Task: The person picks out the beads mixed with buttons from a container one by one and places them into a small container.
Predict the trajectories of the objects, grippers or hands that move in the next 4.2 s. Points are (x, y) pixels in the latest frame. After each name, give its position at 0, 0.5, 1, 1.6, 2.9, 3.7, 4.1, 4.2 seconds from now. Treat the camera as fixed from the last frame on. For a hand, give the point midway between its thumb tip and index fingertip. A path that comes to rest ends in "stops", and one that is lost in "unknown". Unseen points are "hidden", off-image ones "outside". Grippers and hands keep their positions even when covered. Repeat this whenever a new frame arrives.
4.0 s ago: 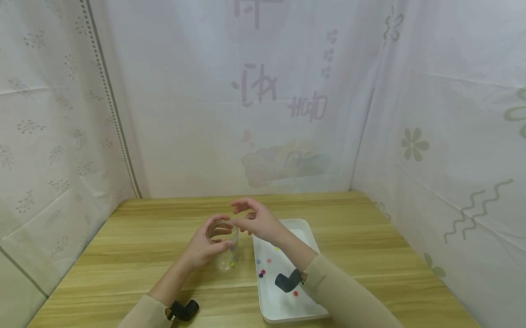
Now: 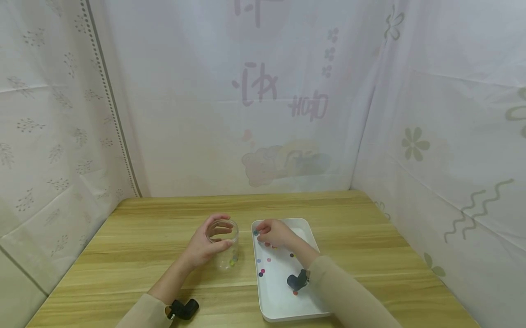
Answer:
small blue-gray bead: (256, 232) (256, 235) (255, 237) (258, 233) (259, 217) (252, 215) (249, 214) (248, 213)
right hand: (266, 237) (265, 239) (265, 241) (266, 236) (267, 221) (260, 218) (256, 217) (256, 216)

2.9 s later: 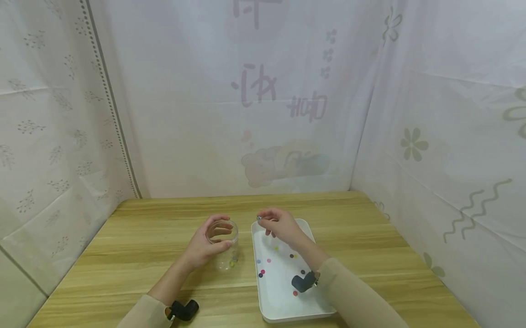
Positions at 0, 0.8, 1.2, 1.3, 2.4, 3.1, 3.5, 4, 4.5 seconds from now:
small blue-gray bead: (259, 218) (252, 216) (249, 215) (248, 214) (239, 208) (232, 209) (229, 210) hidden hidden
right hand: (267, 221) (259, 219) (256, 217) (255, 217) (247, 212) (240, 212) (236, 214) (234, 216) (241, 210)

